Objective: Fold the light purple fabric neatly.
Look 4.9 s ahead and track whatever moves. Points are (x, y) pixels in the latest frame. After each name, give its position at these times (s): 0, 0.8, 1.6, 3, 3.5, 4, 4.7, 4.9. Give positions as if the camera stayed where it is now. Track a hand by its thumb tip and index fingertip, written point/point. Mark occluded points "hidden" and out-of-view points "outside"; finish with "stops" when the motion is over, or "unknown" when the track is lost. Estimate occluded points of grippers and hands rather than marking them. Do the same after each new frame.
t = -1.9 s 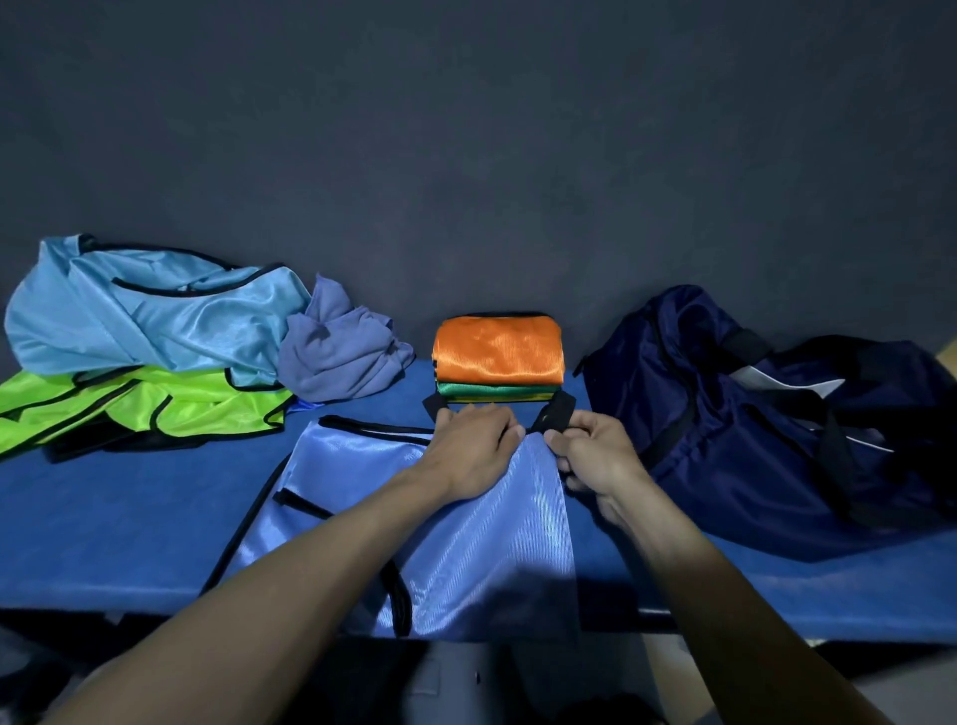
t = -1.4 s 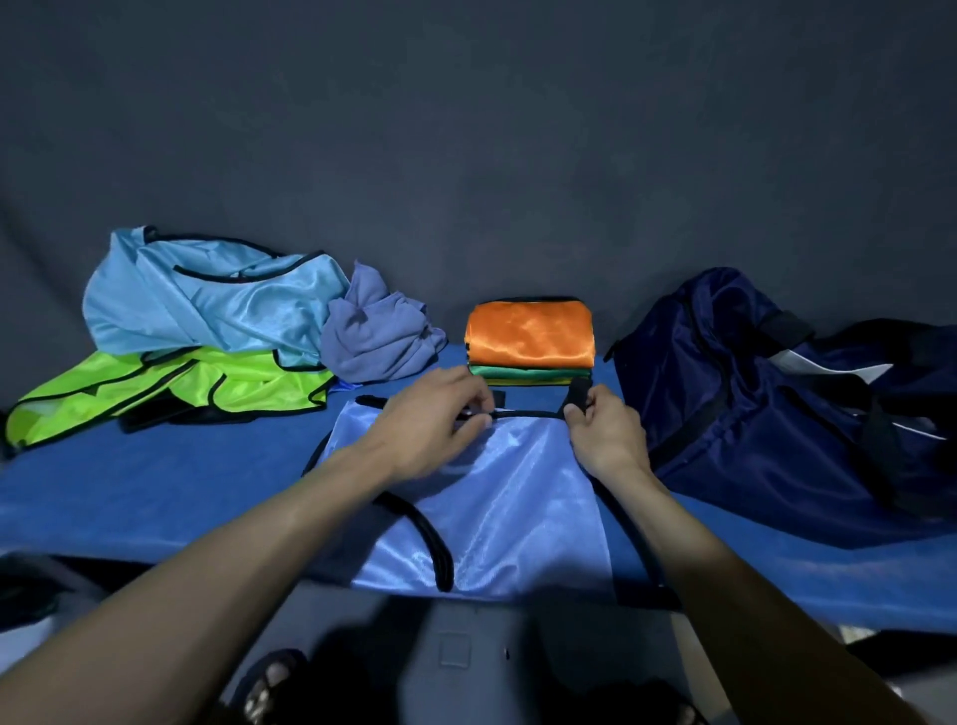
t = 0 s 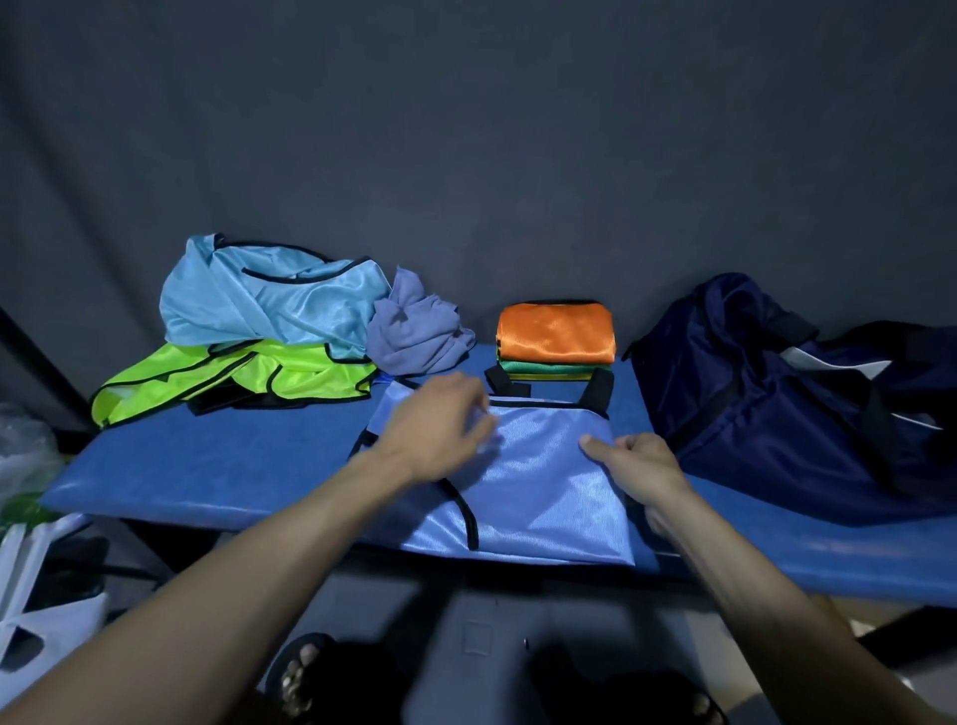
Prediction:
light purple satin vest: (505, 475) (533, 477) (448, 477) (452, 471) (472, 426) (464, 450) stops
left hand: (499, 418)/(483, 411) (562, 496)/(538, 417) (427, 399)/(417, 414) (401, 561)/(429, 505) (415, 389)/(411, 411) (427, 392)/(426, 394) (428, 389)/(429, 395) (432, 420)/(425, 385)
right hand: (579, 438)/(626, 455) (606, 453)/(598, 434) (397, 469)/(408, 409) (499, 571)/(482, 534) (539, 376)/(531, 372) (510, 454)/(510, 451) (512, 493)/(543, 497) (516, 490)/(545, 492)

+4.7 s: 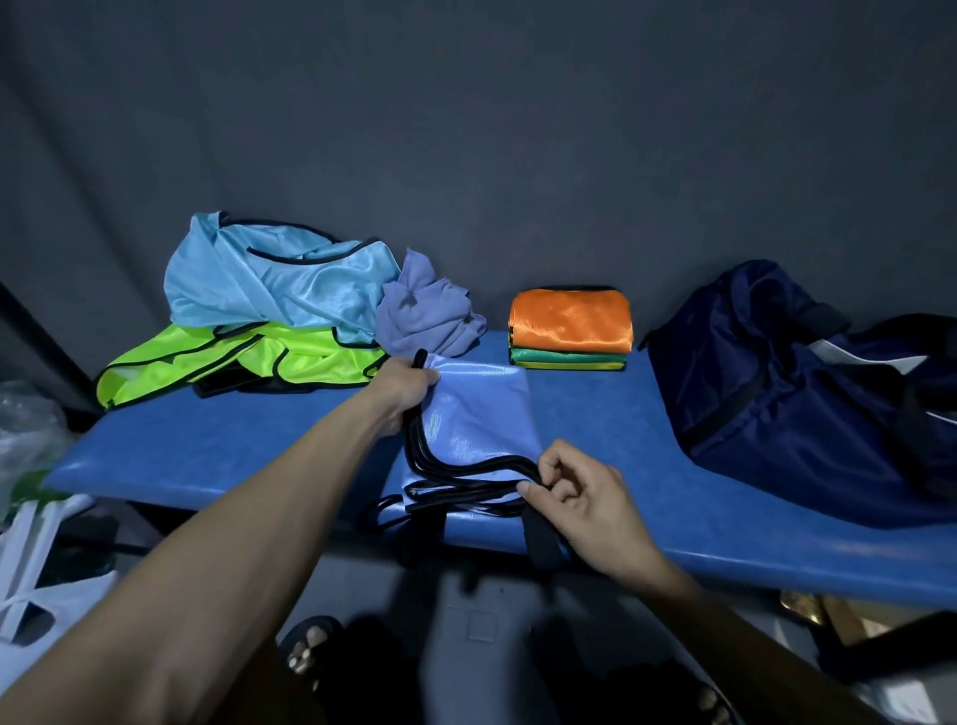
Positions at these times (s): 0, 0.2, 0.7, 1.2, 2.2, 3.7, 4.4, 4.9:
left hand: (437, 377)/(439, 383) (441, 409)/(434, 372) (481, 442)/(482, 416) (410, 417)/(403, 418) (423, 467)/(410, 462) (393, 514)/(381, 504) (452, 490)/(459, 489) (450, 469)/(456, 482)
right hand: (523, 486)/(556, 492) (527, 483)/(558, 486) (518, 454)/(531, 443) (520, 442)/(530, 436) (516, 438)/(527, 429) (521, 507)/(517, 471) (523, 510)/(509, 496) (539, 537)/(502, 500)

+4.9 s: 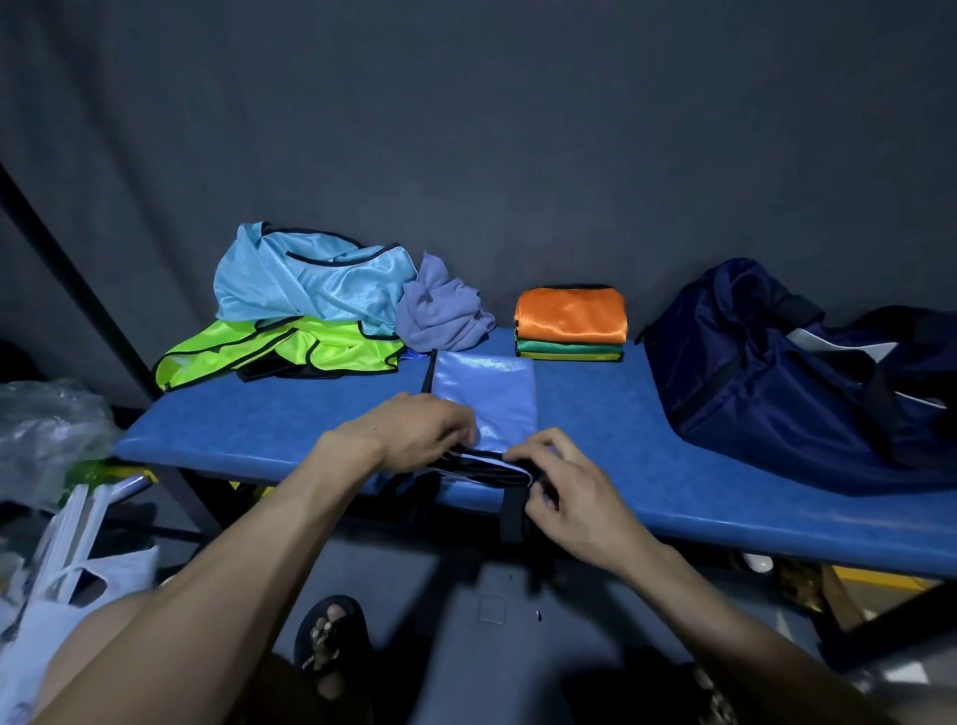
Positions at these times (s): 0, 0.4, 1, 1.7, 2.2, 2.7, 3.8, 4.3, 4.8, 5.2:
light purple satin vest: (484, 416) (483, 416) (479, 416) (472, 402) (473, 408) (466, 413) (472, 415) (472, 414) (465, 407) (470, 422)
left hand: (462, 436)/(467, 449) (442, 457)/(461, 454) (469, 439)/(470, 442) (478, 463)/(482, 476) (445, 427)/(469, 429) (409, 474)/(402, 488) (441, 418)/(413, 432) (435, 420)/(430, 432) (419, 444)/(417, 440) (420, 401)/(391, 440)
right hand: (540, 493)/(507, 460) (530, 508)/(507, 489) (523, 503)/(513, 489) (512, 443)/(526, 455) (510, 442)/(507, 450) (471, 505)/(471, 454) (496, 494)/(474, 439) (516, 504)/(496, 448) (507, 462)/(495, 436) (521, 418)/(500, 418)

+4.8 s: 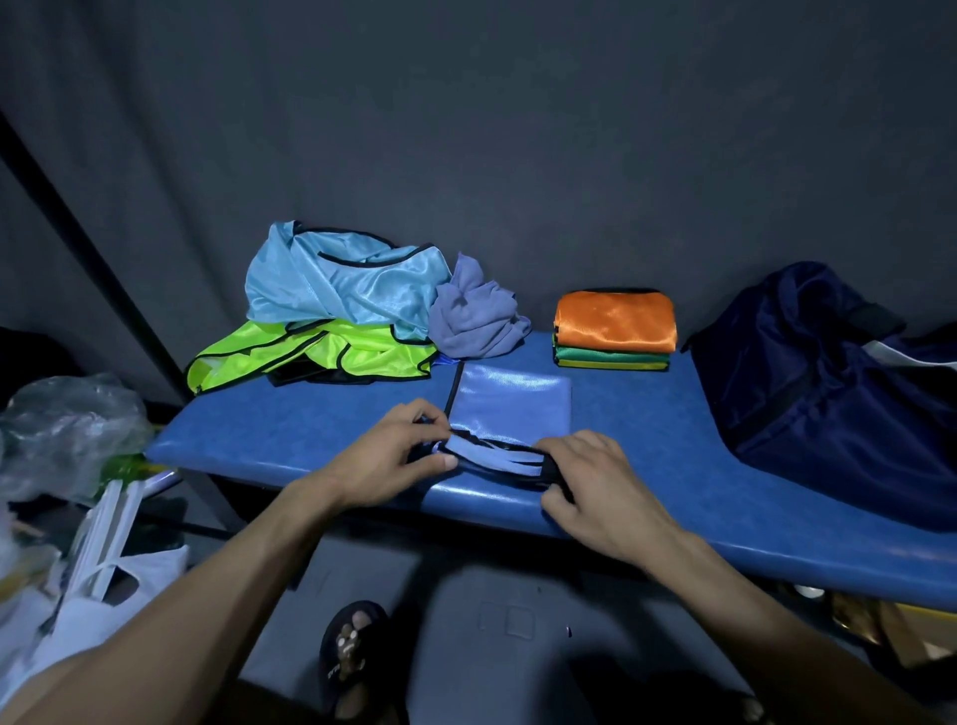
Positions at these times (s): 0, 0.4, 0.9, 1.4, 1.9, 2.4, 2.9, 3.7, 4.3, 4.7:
light purple satin vest: (505, 422) (512, 438) (512, 428) (510, 425) (505, 420) (501, 424) (511, 419) (518, 418) (556, 397) (611, 308)
left hand: (457, 461)/(453, 454) (459, 416)/(427, 455) (469, 377)/(447, 426) (475, 379)/(459, 386) (476, 366)/(461, 383) (476, 371)/(460, 382) (486, 367)/(474, 390) (486, 373)/(494, 389) (529, 358)/(518, 385) (590, 263)/(578, 270)
right hand: (553, 484)/(537, 453) (567, 436)/(544, 435) (567, 393)/(548, 407) (553, 398)/(554, 402) (561, 384)/(554, 401) (558, 382)/(553, 401) (560, 376)/(583, 402) (550, 380)/(558, 383) (601, 353)/(625, 358) (667, 278)/(679, 278)

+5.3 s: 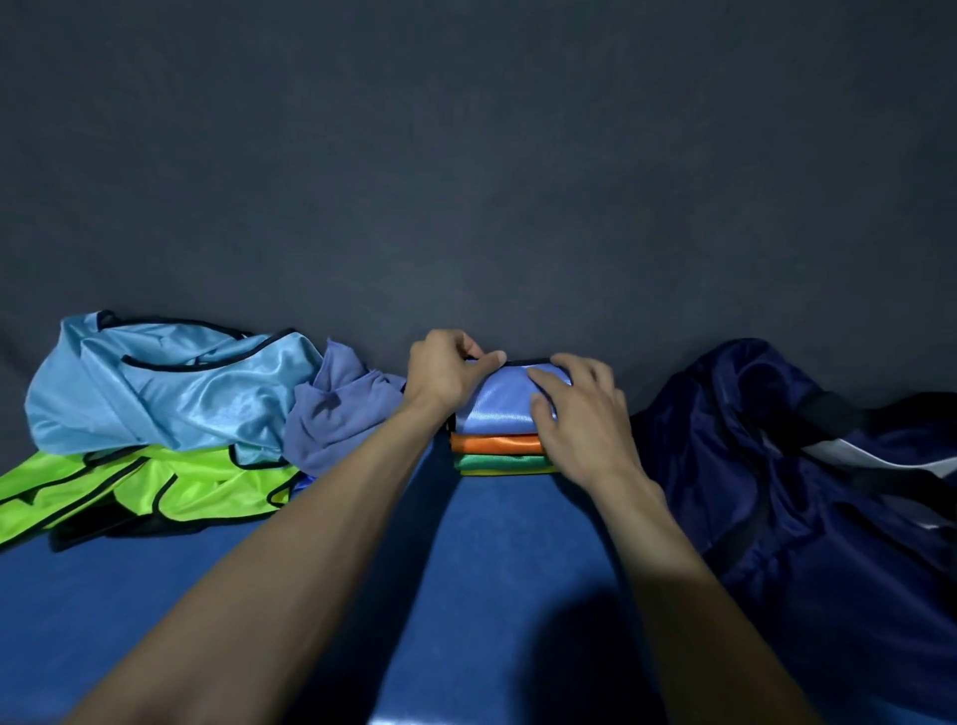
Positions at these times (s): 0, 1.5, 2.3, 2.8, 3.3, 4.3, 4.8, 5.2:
light purple satin vest: (511, 401) (522, 401) (531, 401) (531, 400) (529, 401) (519, 398) (504, 400) (520, 406)
left hand: (501, 353)/(478, 367) (507, 399)/(518, 383) (500, 407)/(545, 365) (495, 411)/(544, 373) (505, 404)/(541, 374) (496, 403)/(518, 366) (487, 387)/(488, 362) (499, 392)/(508, 372)
right hand: (545, 391)/(534, 370) (580, 372)/(577, 374) (595, 371)/(592, 373) (593, 369)/(584, 359) (593, 377)/(587, 361) (553, 357)/(545, 355) (521, 395)/(537, 374) (538, 403)/(539, 372)

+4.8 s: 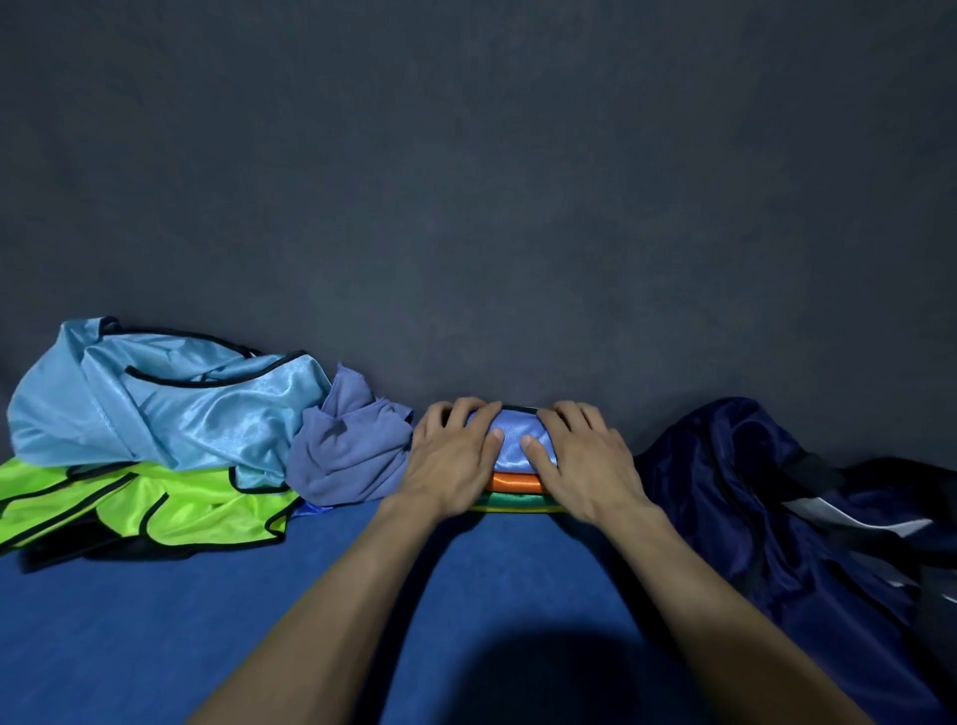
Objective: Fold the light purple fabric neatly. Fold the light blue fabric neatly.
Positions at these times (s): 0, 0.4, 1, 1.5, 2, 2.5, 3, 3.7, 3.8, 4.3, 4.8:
light blue satin vest: (165, 401) (165, 401) (165, 401) (165, 401) (117, 403) (305, 702) outside outside outside (404, 715) (408, 712)
left hand: (496, 425)/(496, 399) (510, 432)/(515, 411) (495, 437)/(508, 413) (205, 453)/(197, 391) (39, 328)/(75, 314) (229, 402)/(258, 406) outside/(466, 676) (460, 596)/(496, 519) (454, 585)/(471, 581) (360, 441)/(373, 463) (293, 418)/(303, 422)
right hand: (531, 436)/(542, 415) (546, 444)/(544, 412) (542, 439)/(546, 403) (397, 516)/(410, 465) (368, 549)/(364, 519) (405, 610)/(397, 597) (543, 500)/(508, 504) (475, 618)/(464, 600) (474, 653)/(450, 607) (485, 611)/(484, 560) (511, 660)/(568, 681)

